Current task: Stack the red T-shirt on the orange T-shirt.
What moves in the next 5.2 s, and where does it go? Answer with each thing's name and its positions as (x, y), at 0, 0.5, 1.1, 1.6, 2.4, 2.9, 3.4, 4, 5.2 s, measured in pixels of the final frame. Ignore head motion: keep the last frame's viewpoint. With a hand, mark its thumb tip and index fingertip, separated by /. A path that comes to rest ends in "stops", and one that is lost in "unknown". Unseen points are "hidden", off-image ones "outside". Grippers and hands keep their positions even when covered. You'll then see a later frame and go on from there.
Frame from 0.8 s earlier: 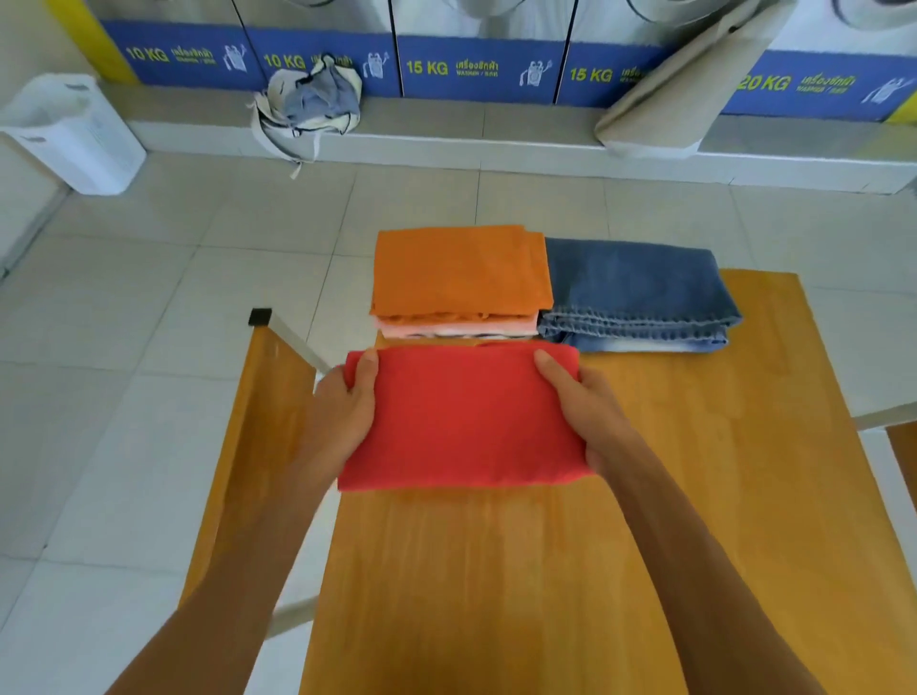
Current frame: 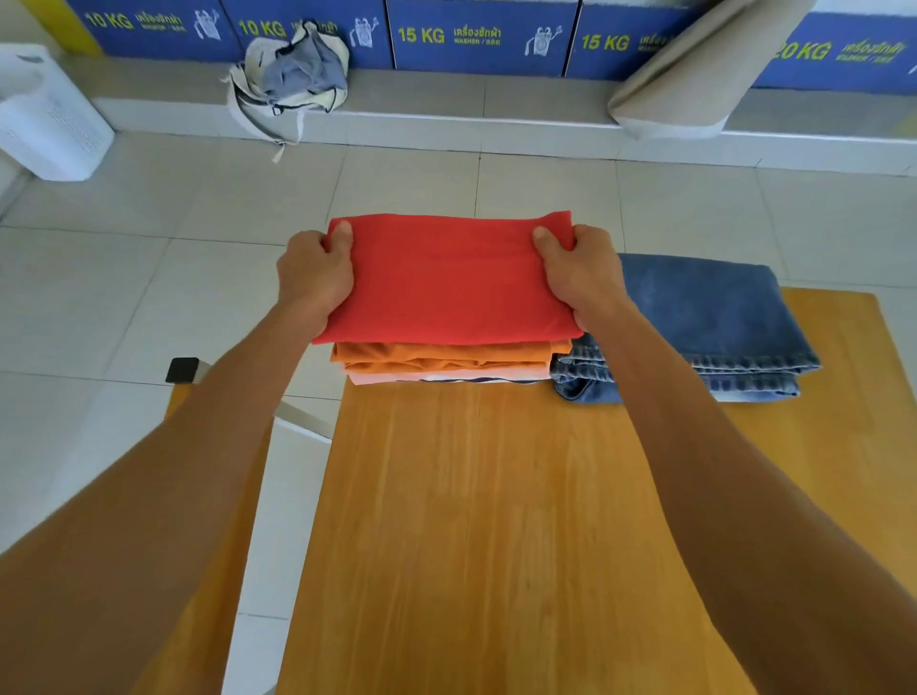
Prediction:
left hand: (342, 220)/(342, 257) (344, 232)/(328, 249) (408, 266)/(411, 237) (343, 255)/(362, 300) (415, 223)/(419, 204) (431, 253)/(420, 221) (427, 253)/(418, 218) (430, 252)/(419, 219) (374, 262)/(372, 224)
right hand: (541, 224)/(544, 249) (543, 244)/(547, 266) (493, 275)/(500, 238) (522, 256)/(535, 296) (454, 232)/(464, 200) (448, 259)/(458, 225) (447, 265)/(451, 229) (444, 264)/(449, 230) (503, 265)/(523, 226)

